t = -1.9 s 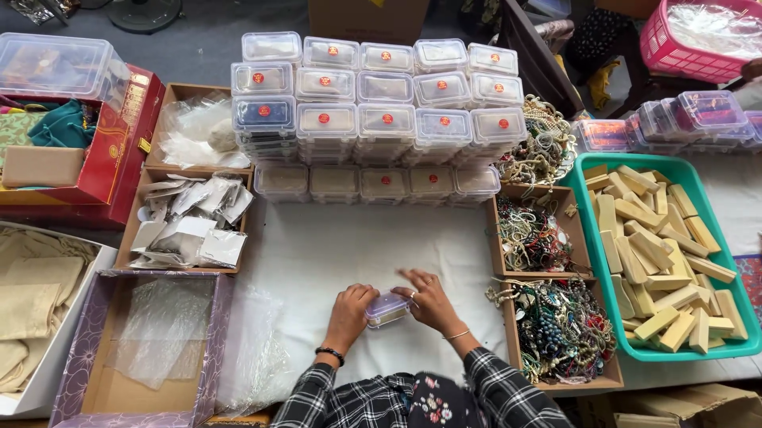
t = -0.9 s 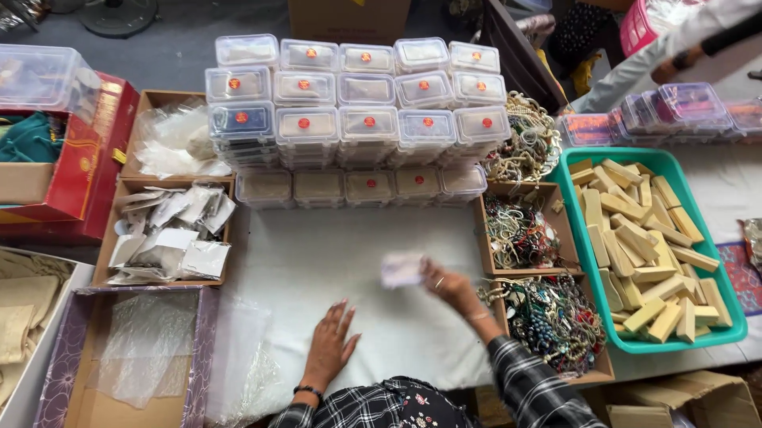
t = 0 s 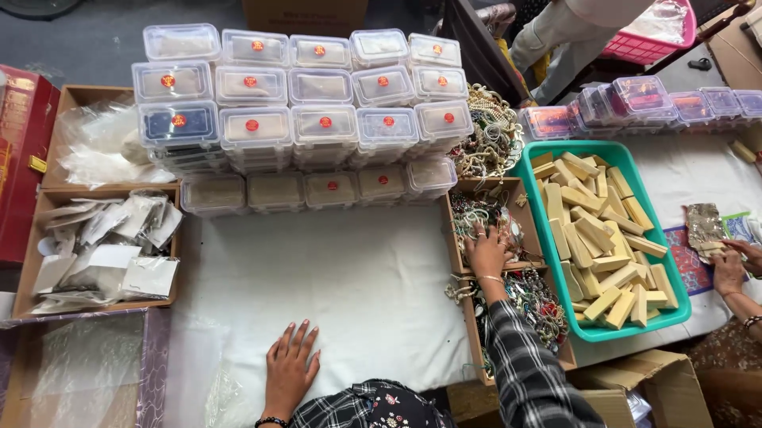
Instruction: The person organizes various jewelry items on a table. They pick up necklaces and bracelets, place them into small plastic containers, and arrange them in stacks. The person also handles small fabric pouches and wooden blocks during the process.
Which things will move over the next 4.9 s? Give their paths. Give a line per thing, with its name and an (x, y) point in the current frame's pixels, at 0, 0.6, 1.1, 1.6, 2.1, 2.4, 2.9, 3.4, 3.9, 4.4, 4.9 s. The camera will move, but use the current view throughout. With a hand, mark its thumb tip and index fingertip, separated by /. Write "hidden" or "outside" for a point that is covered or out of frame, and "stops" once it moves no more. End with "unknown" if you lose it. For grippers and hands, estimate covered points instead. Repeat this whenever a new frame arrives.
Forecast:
bundle of black cords: hidden (372, 317) (269, 314) (302, 318) (307, 324) (310, 317) (307, 315) (305, 315) (317, 314) (341, 324) (275, 350)
tangle of multicolored bracelets: (479, 228) (370, 297) (381, 290) (388, 289) (381, 287) (381, 287) (381, 287) (381, 287) (381, 287) (361, 322) (349, 350)
blue-handled scissors: hidden (490, 254) (490, 254) hidden hidden hidden (543, 231) (538, 238) (494, 250) stops
small white box: hidden hidden hidden hidden (471, 248) (469, 243) (533, 224) (517, 232) (484, 232) stops
left hand: (318, 355)/(315, 329) (339, 296)/(357, 295) (277, 315)/(268, 305) (305, 320)/(297, 306) (304, 327)/(301, 317) (308, 324)/(304, 316) (303, 320)/(300, 313) (302, 321)/(299, 313) (341, 337)/(311, 286) (341, 326)/(344, 311) (309, 355)/(305, 330)
right hand: (466, 240)/(477, 224) (383, 293)/(380, 287) (433, 265)/(438, 243) (460, 257)/(465, 245) (483, 250)/(476, 209) (467, 262)/(467, 233) (513, 241)/(523, 226) (497, 249)/(509, 214) (418, 288)/(419, 231) (367, 335)/(364, 313) (398, 326)/(391, 323)

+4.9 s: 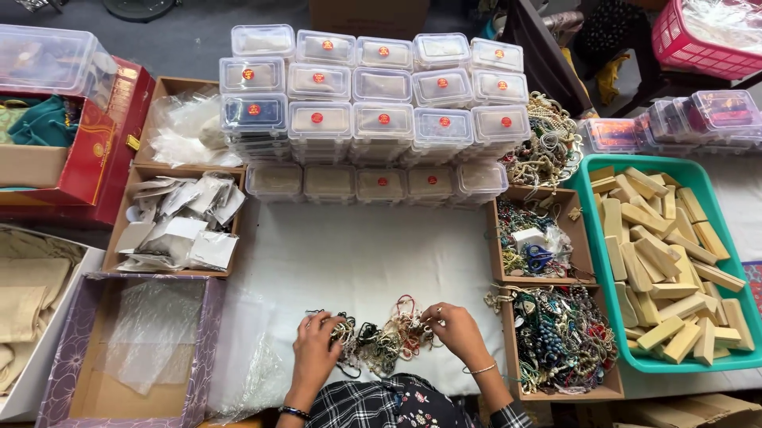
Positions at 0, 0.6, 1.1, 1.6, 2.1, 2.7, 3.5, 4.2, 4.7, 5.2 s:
bundle of black cords: (317, 328) (338, 347) (338, 339) (348, 332) (347, 345) stops
tangle of multicolored bracelets: (383, 339) (393, 338) (388, 331) (392, 332) (402, 334) (398, 335) stops
dark brown beaded bracelet bunch: hidden (430, 316) (445, 312) (428, 242) (417, 240) stops
olive green cord bracelet: hidden hidden hidden hidden hidden hidden hidden (365, 295) (345, 259) (289, 255)
left hand: (343, 341)/(342, 316) (356, 323)/(362, 324) (346, 341)/(329, 314) (362, 335)/(352, 302) (391, 328)/(393, 308) (389, 307)/(392, 299) (348, 238)/(342, 223) (361, 295)/(355, 296) (339, 263)/(337, 264) (255, 251)/(254, 243)
right hand: (432, 324)/(425, 320) (427, 318)/(421, 312) (448, 311)/(446, 300) (439, 274)/(441, 249) (433, 299)/(435, 296) (476, 252)/(480, 243) (408, 306)/(407, 302) (409, 222)/(409, 215) (392, 266)/(391, 258) (398, 308)/(397, 307)

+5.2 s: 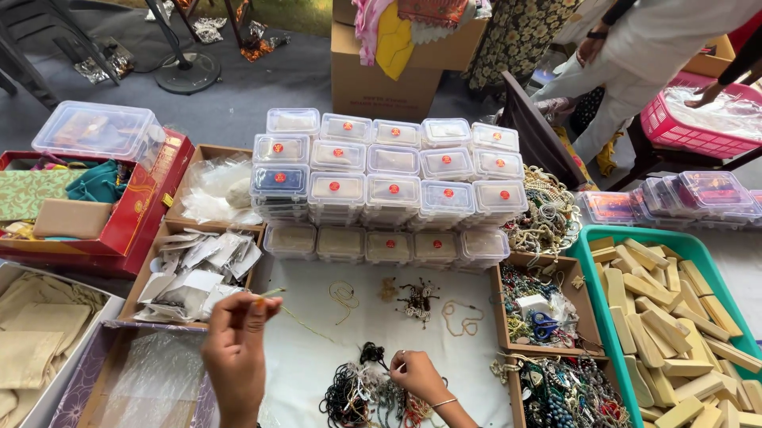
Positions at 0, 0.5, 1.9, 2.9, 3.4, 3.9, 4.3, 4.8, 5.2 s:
olive green cord bracelet: (292, 311) (291, 286) (287, 307) stops
black cord bracelet: (371, 353) (374, 361) (355, 327) (356, 312) (350, 306) stops
black and silver beaded bracelet: hidden hidden hidden hidden (354, 336) (325, 327) stops
left hand: (261, 307)/(261, 299) (291, 291)/(283, 284) (355, 349)/(365, 334) (361, 348)/(345, 322) (343, 343)/(340, 339) (378, 395)/(371, 360) (365, 390)/(365, 382) (359, 389)/(358, 384) (361, 389)/(362, 375)
right hand: (395, 372)/(394, 371) (394, 363)/(394, 360) (432, 413)/(421, 382) (451, 400)/(439, 385) (367, 349)/(367, 340) (444, 351)/(439, 346) (436, 372)/(439, 360) (447, 344)/(443, 342) outside

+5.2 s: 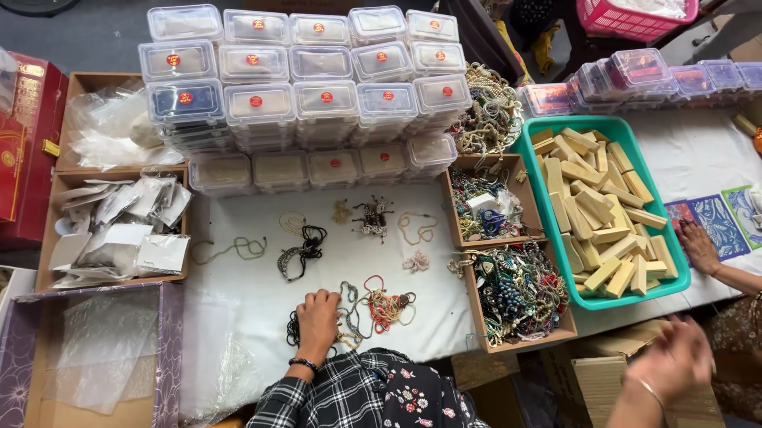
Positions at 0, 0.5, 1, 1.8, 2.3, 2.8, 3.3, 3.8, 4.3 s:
tangle of multicolored bracelets: (371, 309) (380, 308) (378, 301) (379, 305) (386, 294) (374, 292) stops
light green cord bracelet: hidden hidden (387, 282) (390, 255) stops
red cord bracelet: hidden hidden hidden (365, 281) (384, 265) (366, 256) (355, 256) (358, 225) (344, 240)
golden yellow cord bracelet: hidden hidden hidden hidden (392, 294) (461, 275) (466, 275) (460, 281) (449, 277)
left hand: (340, 310)/(339, 298) (373, 300)/(376, 297) (367, 309)/(361, 288) (367, 267)/(367, 261) (373, 247)/(378, 243) (328, 231)/(327, 229) (338, 234)/(336, 232) (358, 226)/(359, 220) (365, 292)/(360, 280)
right hand: (689, 322)/(692, 319) (393, 320)/(399, 297) (395, 275)/(393, 272) (402, 276)/(400, 269) (401, 299)/(401, 299) (492, 282)/(498, 279) (479, 276)/(480, 274) (469, 278)/(471, 276) (382, 291)/(389, 281)

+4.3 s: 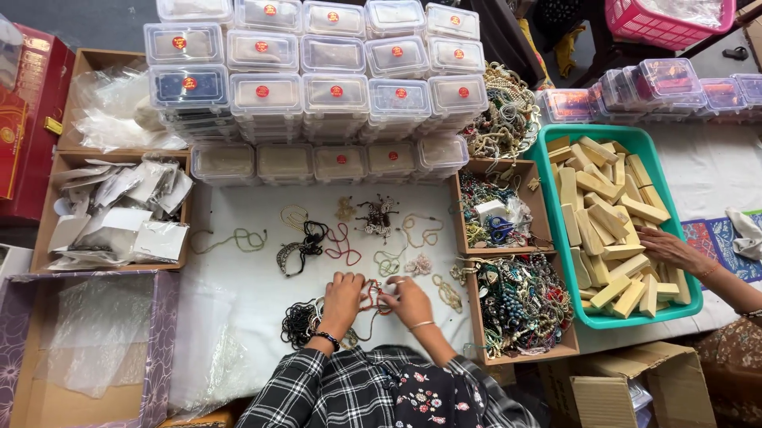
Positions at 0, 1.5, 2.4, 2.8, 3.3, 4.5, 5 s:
bundle of black cords: (300, 323) (300, 323) (300, 323) (300, 323) (308, 328) (317, 335) (329, 337)
orange cord bracelet: (376, 295) (469, 316) (432, 303) (433, 311) (435, 309) (433, 309) (428, 305)
brown cord bracelet with charm: hidden (372, 292) (396, 309) stops
gray-green cord bracelet: (357, 318) (357, 318) (373, 302) (386, 294) (359, 296) stops
white cord bracelet: hidden (326, 310) (326, 310) (324, 309) (321, 307) (256, 270) (263, 275)
tan cord bracelet: hidden hidden hidden hidden (346, 340) (346, 340) (326, 324)
left hand: (364, 295)/(360, 282) (375, 308)/(372, 305) (365, 303)/(360, 300) (378, 301)/(372, 297) (324, 318)/(310, 312) (247, 269)/(236, 263) (323, 325)/(315, 321)
right hand: (382, 295)/(390, 285) (468, 305)/(466, 302) (425, 306)/(423, 293) (421, 297)/(418, 285) (426, 298)/(426, 287) stops

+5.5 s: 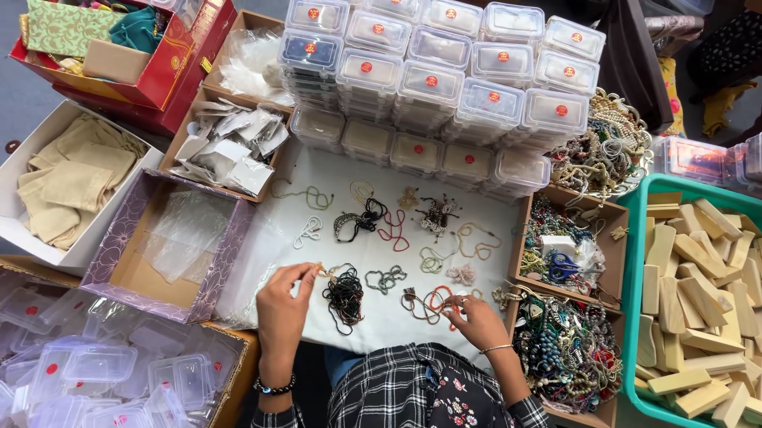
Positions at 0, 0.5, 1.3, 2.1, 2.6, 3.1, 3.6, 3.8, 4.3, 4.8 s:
bundle of black cords: (344, 296) (344, 296) (340, 263) (310, 278) (317, 273) stops
tan cord bracelet: (325, 272) (305, 255) stops
small dark red beaded bracelet: hidden hidden hidden (345, 272) (365, 254) stops
beige fabric pouch: hidden hidden hidden hidden hidden hidden (83, 191) (80, 184) (112, 187) (368, 265)
left hand: (315, 271)/(311, 265) (334, 281)/(319, 254) (331, 257)/(326, 248) (290, 270)/(288, 263) (293, 275)/(285, 266) (193, 256)/(184, 251) (140, 209)/(133, 205) (124, 196)/(104, 188) (134, 204)/(136, 205) (349, 272)/(348, 272)
right hand: (446, 312)/(447, 302) (444, 314)/(448, 303) (446, 315)/(447, 305) (351, 284)/(342, 285) (409, 264)/(402, 260) (437, 288)/(431, 281) (401, 278)/(397, 270) (388, 284)/(383, 277) (352, 290)/(349, 280) (380, 283)/(386, 283)

